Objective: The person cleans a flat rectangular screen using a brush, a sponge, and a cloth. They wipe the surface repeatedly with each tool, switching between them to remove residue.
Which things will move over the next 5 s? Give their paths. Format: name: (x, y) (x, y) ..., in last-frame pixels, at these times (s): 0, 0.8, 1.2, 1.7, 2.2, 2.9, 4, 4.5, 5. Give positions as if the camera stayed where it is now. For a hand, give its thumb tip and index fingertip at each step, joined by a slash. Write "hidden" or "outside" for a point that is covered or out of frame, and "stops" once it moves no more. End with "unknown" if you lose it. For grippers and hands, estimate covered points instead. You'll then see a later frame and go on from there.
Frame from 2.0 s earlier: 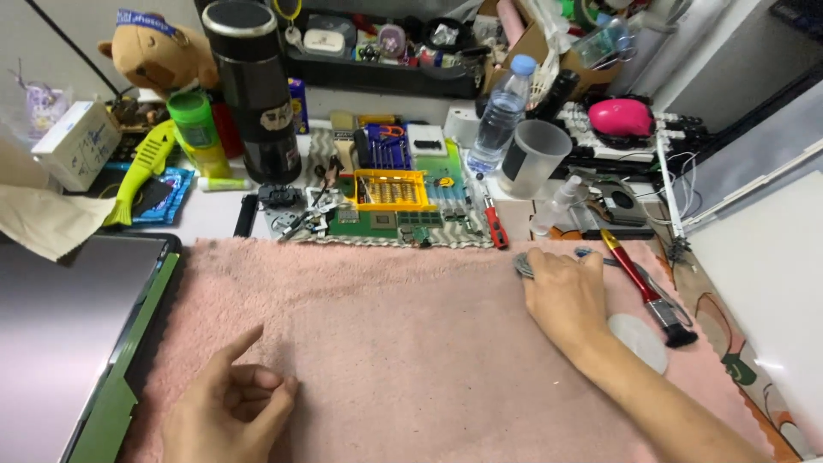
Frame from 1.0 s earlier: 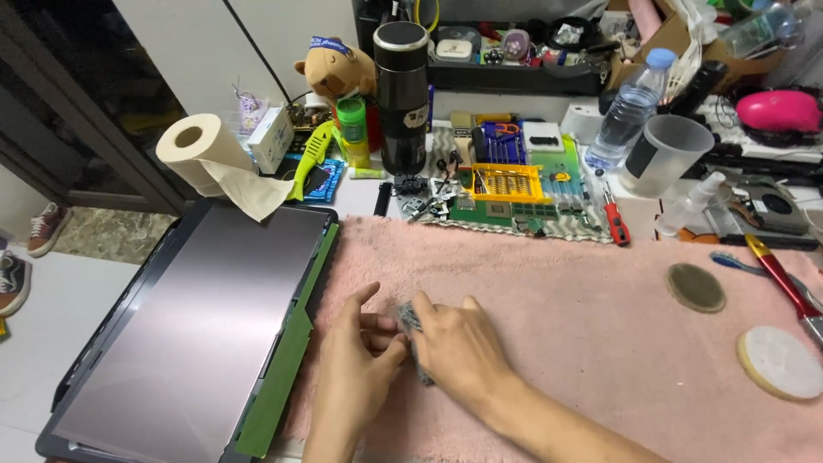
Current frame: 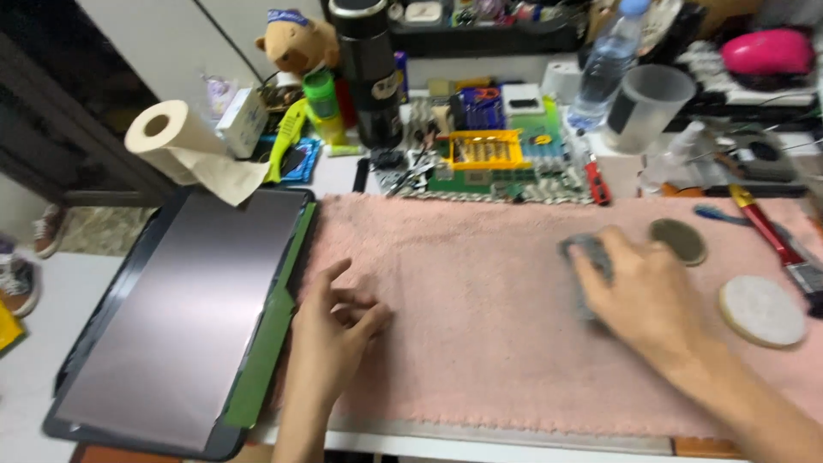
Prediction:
small gray folded cloth: (585, 273) (492, 309) (644, 277) (390, 352) (637, 323) (456, 253) (396, 291) (417, 299) (418, 388)
left hand: (386, 308)/(353, 260) (381, 311)/(353, 262) (383, 310)/(362, 268) (385, 316)/(362, 265) (383, 318)/(349, 260) (390, 305)/(341, 240) (392, 312)/(373, 234) (386, 312)/(387, 248) (386, 308)/(400, 267)
right hand: (574, 252)/(594, 253) (505, 297)/(499, 293) (649, 273)/(658, 267) (396, 343)/(401, 338) (634, 313)/(647, 310) (483, 262)/(444, 243) (401, 306)/(372, 273) (404, 332)/(377, 293) (416, 423)/(381, 393)

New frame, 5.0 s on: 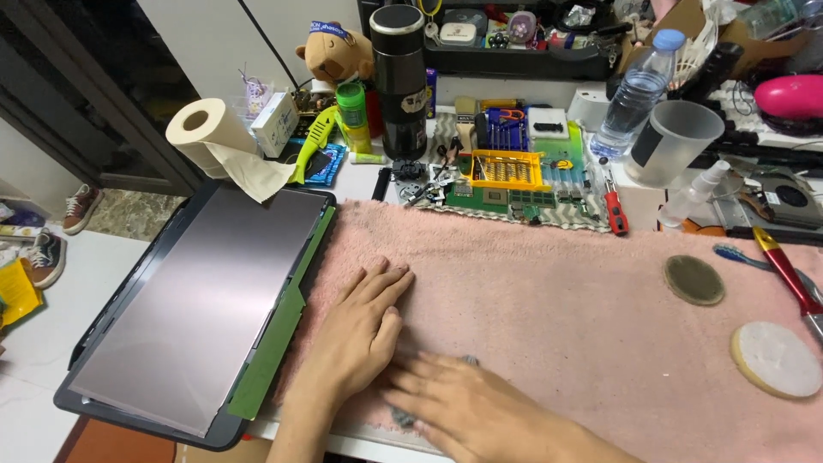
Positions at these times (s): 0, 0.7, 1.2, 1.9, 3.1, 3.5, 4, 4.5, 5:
small gray folded cloth: (419, 396) (431, 307) (437, 355) (478, 283) (546, 407) (522, 279) (559, 403) (566, 333) (600, 303)
left hand: (395, 313)/(412, 275) (392, 302)/(407, 272) (403, 307)/(409, 270) (419, 321)/(409, 271) (469, 329)/(451, 280) (479, 333)/(454, 279) (478, 333)/(450, 278) stops
right hand: (414, 431)/(383, 397) (441, 315)/(407, 286) (451, 367)/(415, 328) (486, 299)/(465, 259) outside/(502, 380) (527, 303)/(511, 254) (577, 439)/(535, 367) (574, 373)/(555, 306) (604, 325)/(602, 275)

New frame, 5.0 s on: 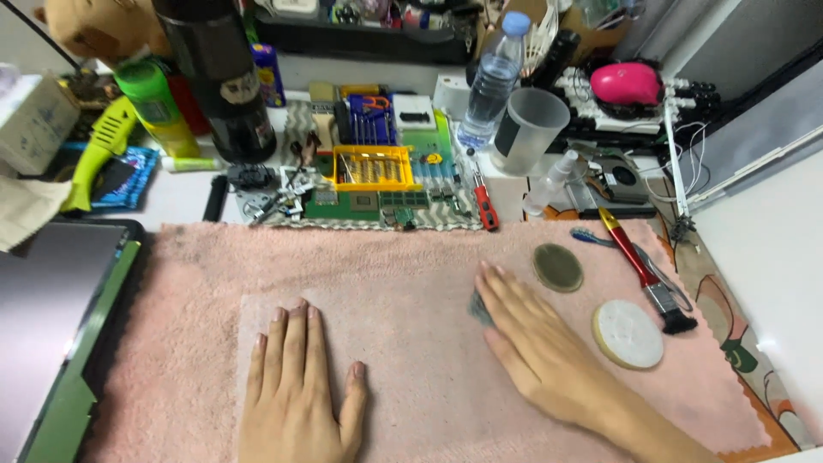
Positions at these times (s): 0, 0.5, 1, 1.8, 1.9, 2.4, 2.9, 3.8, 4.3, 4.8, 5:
small gray folded cloth: (481, 307) (468, 261) (403, 286) (397, 321) (458, 303) (319, 336) (325, 375) (285, 372) (449, 357) (359, 380) (401, 383)
left hand: (359, 370)/(312, 307) (352, 363)/(313, 311) (293, 372)/(279, 362) (276, 406)/(222, 360) (279, 407)/(234, 352) (289, 444)/(210, 307) (283, 439)/(238, 318) (227, 381)/(257, 337) (216, 385)/(259, 340) (210, 387)/(262, 341) (208, 388)/(259, 341)
right hand: (487, 332)/(480, 275) (465, 280)/(476, 233) (394, 311)/(412, 261) (401, 350)/(395, 298) (457, 331)/(452, 280) (318, 379)/(312, 311) (342, 429)/(306, 373) (283, 444)/(263, 366) (461, 408)/(433, 346) (368, 439)/(344, 362) outside/(221, 443)

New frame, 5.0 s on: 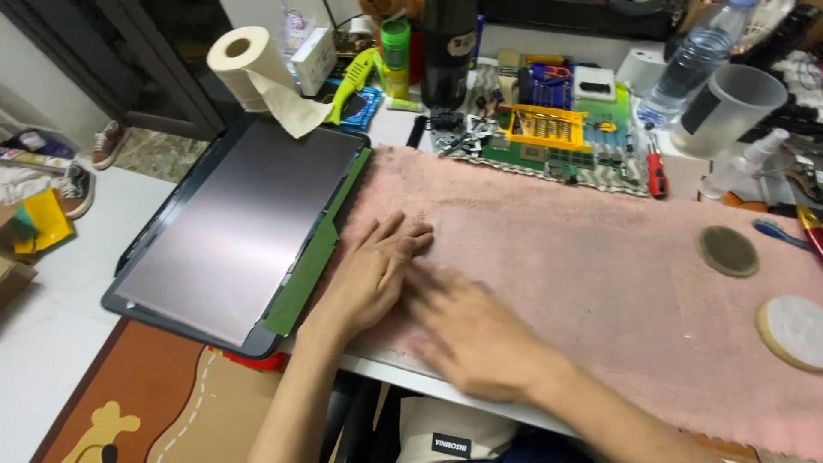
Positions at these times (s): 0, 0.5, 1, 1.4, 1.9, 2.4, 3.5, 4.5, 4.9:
small gray folded cloth: (541, 299) (637, 334) (666, 333) (722, 323) (647, 306) (748, 295) (742, 312) (768, 316) (731, 282)
translucent rectangular screen sheet: (550, 291) (550, 291) (550, 291) (550, 291) (542, 284) (555, 280) (571, 301) (556, 303) (539, 304)
left hand: (409, 249)/(435, 237) (414, 247)/(434, 240) (445, 252)/(436, 224) (446, 272)/(453, 235) (406, 253)/(415, 218) (380, 239)/(383, 205) (414, 265)/(427, 223) (404, 264)/(422, 227) (408, 265)/(422, 238)
right hand: (409, 343)/(402, 294) (633, 368)/(620, 312) (653, 354)/(645, 302) (768, 298)/(741, 265) (638, 340)/(681, 268) (778, 327)/(806, 285) (744, 318)/(780, 279) (787, 311)/(785, 290) (717, 257)/(719, 253)

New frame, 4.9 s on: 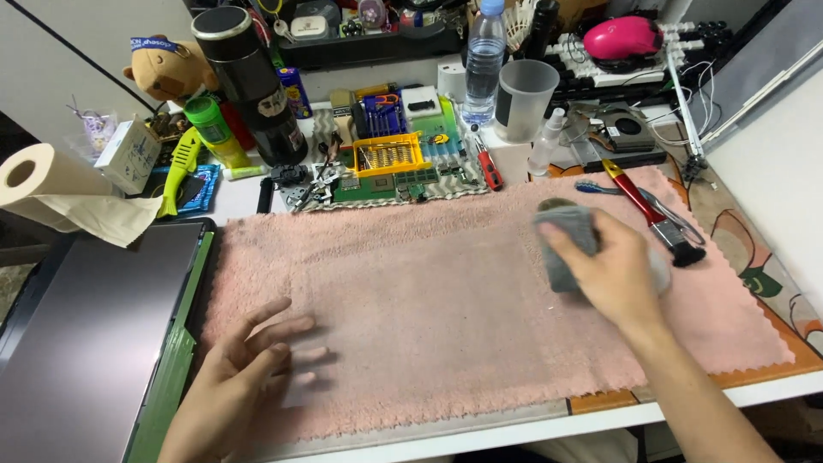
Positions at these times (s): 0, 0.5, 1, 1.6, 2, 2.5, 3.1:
small gray folded cloth: (567, 247) (524, 294) (607, 338) (565, 305) (578, 308) (576, 314) (573, 320)
translucent rectangular screen sheet: (422, 328) (425, 338) (431, 329) (439, 298) (437, 302) (432, 312) (429, 315)
left hand: (280, 342)/(293, 305) (289, 344)/(300, 305) (284, 345)/(292, 301) (270, 336)/(273, 290) (271, 339)/(275, 289) stops
right hand: (548, 231)/(553, 224) (546, 308)/(510, 279) (608, 350)/(579, 332) (560, 290)/(544, 273) (577, 288)/(558, 281) (576, 294)/(556, 283) (572, 298)/(552, 286)

